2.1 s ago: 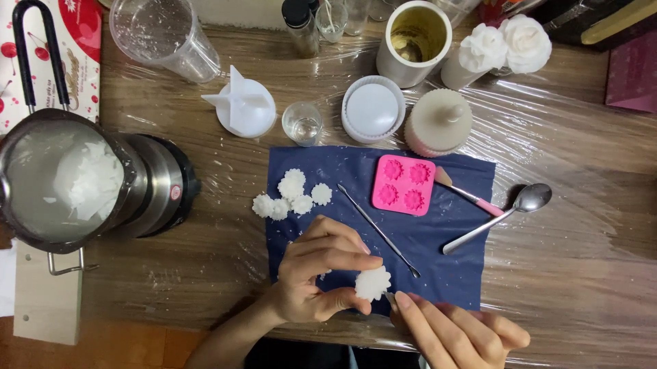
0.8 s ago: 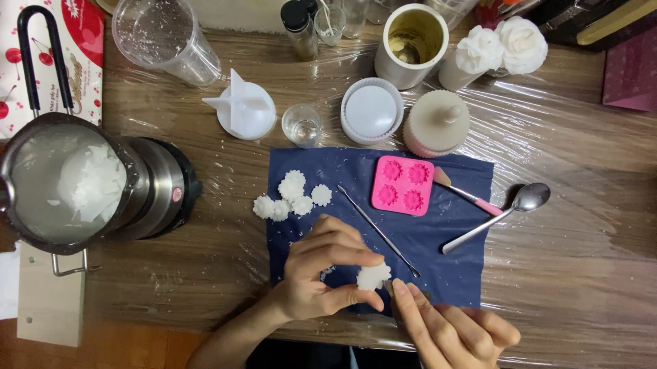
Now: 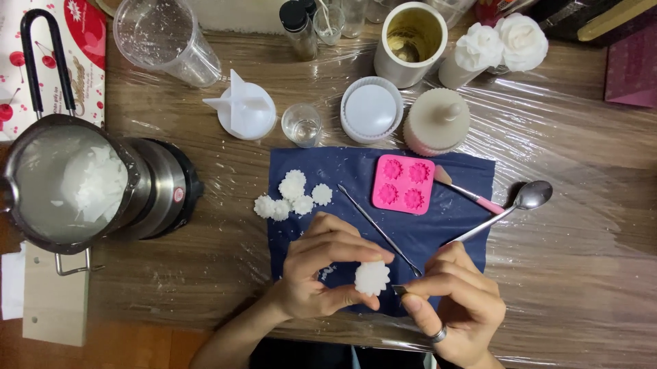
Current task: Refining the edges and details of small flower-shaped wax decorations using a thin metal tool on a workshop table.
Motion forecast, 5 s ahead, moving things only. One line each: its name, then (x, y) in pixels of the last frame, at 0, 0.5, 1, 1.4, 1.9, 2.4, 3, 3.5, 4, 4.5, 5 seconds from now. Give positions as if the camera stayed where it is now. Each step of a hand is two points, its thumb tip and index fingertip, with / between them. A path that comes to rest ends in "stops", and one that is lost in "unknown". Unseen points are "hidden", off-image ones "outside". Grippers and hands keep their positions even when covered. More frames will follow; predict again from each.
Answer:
white wax flower: (372, 278) (372, 282) (372, 283) (375, 283) (377, 283) (369, 278) (371, 281) (372, 285) (367, 278) (369, 291) (362, 286)
thin flat metal blade: (398, 290) (395, 287) (393, 288) (392, 287) (400, 297) (392, 292) (391, 288) (389, 289) (400, 288) (391, 308) (391, 303)
left hand: (381, 304)/(378, 257) (382, 309)/(374, 263) (382, 309)/(377, 264) (384, 308)/(381, 263) (377, 308)/(390, 259) (359, 302)/(386, 262) (365, 309)/(386, 263) (369, 316)/(388, 266) (358, 304)/(384, 262) (363, 318)/(384, 269) (359, 315)/(377, 265)

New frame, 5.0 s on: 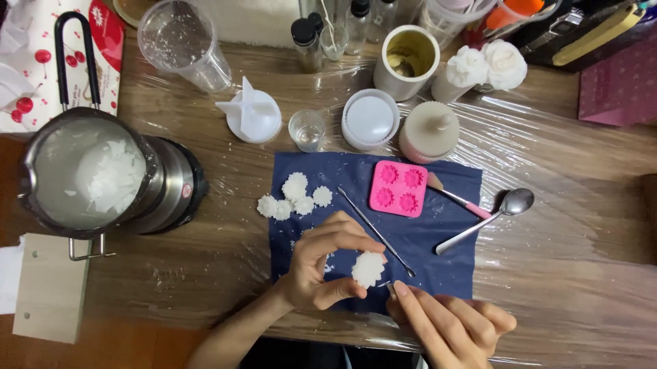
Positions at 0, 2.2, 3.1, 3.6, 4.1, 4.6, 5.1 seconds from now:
white wax flower: (368, 269) (313, 260) (358, 291) (331, 265) (332, 271) (346, 309) (334, 310)
thin flat metal blade: (392, 290) hidden (435, 324) (434, 312) (430, 300) (411, 302) (420, 323)
left hand: (366, 293)/(380, 252) (309, 276)/(318, 238) (356, 318)/(335, 242) (330, 284)/(330, 247) (333, 293)/(331, 253) (348, 337)/(342, 282) (331, 334)/(339, 285)
right hand: (398, 288)/(400, 284) (359, 348)/(327, 326) outside/(420, 323) (440, 340)/(417, 312) (422, 306)/(419, 301) (421, 304)/(424, 301) (434, 326)/(429, 314)

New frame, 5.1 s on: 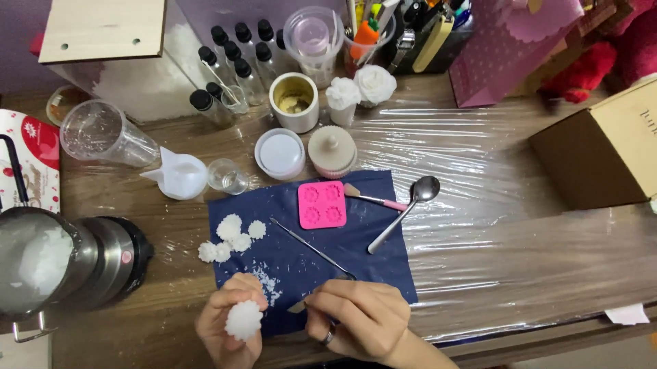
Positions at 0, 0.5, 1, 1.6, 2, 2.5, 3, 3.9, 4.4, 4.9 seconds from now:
white wax flower: (243, 320) (274, 297) (268, 284) (269, 276) (269, 279) (271, 285) (272, 287) (265, 283) (241, 272) (248, 277)
thin flat metal blade: (300, 306) (319, 292) (320, 281) (328, 268) (328, 271) (334, 274) (331, 270) (322, 272) (309, 281) (301, 293)
left hand: (237, 340)/(250, 298) (270, 323)/(276, 279) (265, 305)/(273, 266) (263, 294)/(277, 258) (263, 299)/(276, 261) (273, 305)/(272, 267) (277, 307)/(271, 271) (264, 305)/(268, 268) (225, 289)/(261, 253) (223, 287)/(273, 258)
right hand: (310, 305)/(310, 297) (316, 313)/(312, 295) (313, 293)/(311, 285) (320, 289)/(315, 279) (318, 293)/(316, 281) (329, 296)/(324, 281) (332, 289)/(323, 283) (317, 292)/(314, 283) (315, 281)/(314, 277) (308, 288)/(321, 254)

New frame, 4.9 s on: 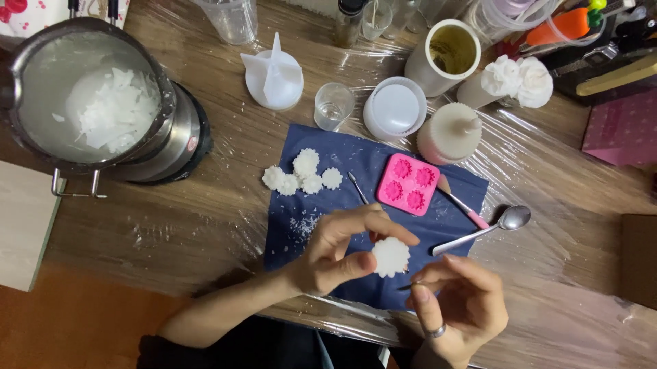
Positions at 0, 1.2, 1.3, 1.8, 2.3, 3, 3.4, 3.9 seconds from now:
white wax flower: (390, 256) (395, 266) (396, 265) (399, 265) (404, 269) (409, 271) (397, 261) (404, 275)
thin flat metal blade: (407, 287) (410, 287) (411, 286) (411, 286) (413, 279) (422, 278) (427, 278) (437, 279)
left hand: (373, 260)/(412, 243) (377, 268)/(420, 255) (380, 269)/(417, 259) (381, 271)/(415, 257) (392, 283)/(421, 258) (402, 287)/(422, 256) (383, 275)/(408, 243) (393, 290)/(413, 261)
right hand: (419, 286)/(450, 258) (414, 289)/(417, 282) (416, 287)/(418, 280) (416, 287)/(418, 282) (417, 281)/(420, 279) (432, 277)/(431, 276) (429, 288)/(439, 287) (418, 294)/(429, 289)

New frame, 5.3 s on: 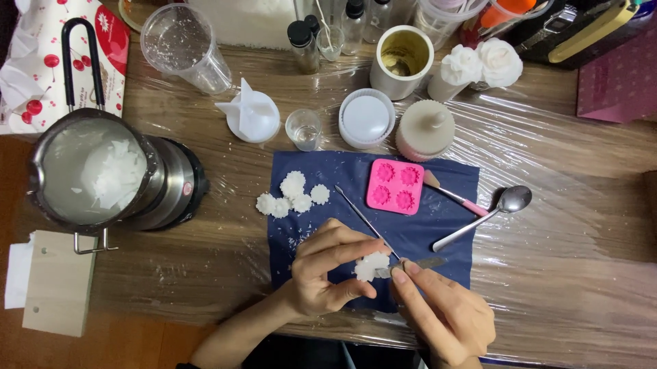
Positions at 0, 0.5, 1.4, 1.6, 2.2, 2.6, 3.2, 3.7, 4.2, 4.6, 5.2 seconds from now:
white wax flower: (371, 265) (369, 267) (366, 266) (367, 268) (363, 269) (367, 271) (366, 274) stops
thin flat metal blade: (409, 268) (413, 267) (413, 262) (417, 264) (411, 265) (411, 264) (411, 264) (402, 282) (390, 284) (394, 283) (387, 282)
left hand: (375, 292)/(379, 245) (380, 296)/(369, 246) (377, 293)/(370, 246) (377, 294)/(371, 248) (375, 299)/(364, 249) (382, 296)/(367, 252) (380, 303)/(365, 255) (350, 301)/(370, 254) (353, 308)/(371, 253) (352, 309)/(368, 253) (359, 307)/(371, 253)

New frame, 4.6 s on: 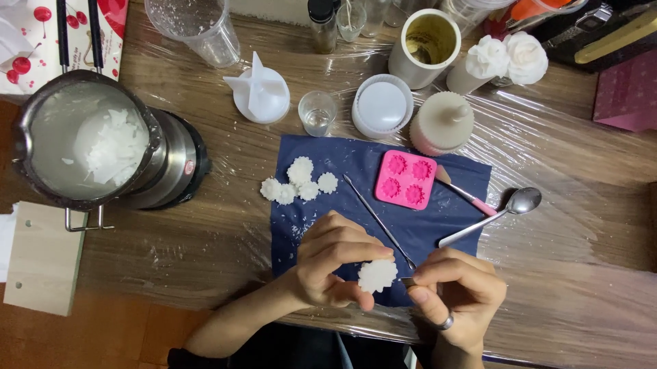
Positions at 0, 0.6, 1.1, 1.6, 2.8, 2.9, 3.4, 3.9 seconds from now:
white wax flower: (377, 275) (380, 275) (384, 280) (380, 270) (362, 238) (361, 240) (364, 246) (376, 235)
thin flat metal blade: (408, 282) (400, 280) (399, 288) (403, 278) (407, 254) (406, 255) (403, 259) (404, 253)
left hand: (371, 309)/(386, 250) (378, 308)/(389, 250) (377, 311)/(392, 256) (373, 303)/(386, 246) (365, 248)/(365, 221) (368, 249)/(367, 224) (377, 254)/(374, 233) (381, 248)/(379, 222)
right hand: (410, 287)/(412, 280) (402, 285)/(407, 280) (405, 293)/(405, 284) (408, 281)/(410, 277) (420, 262)/(413, 257) (421, 260)/(412, 257) (411, 262)/(404, 255) (414, 261)/(411, 257)

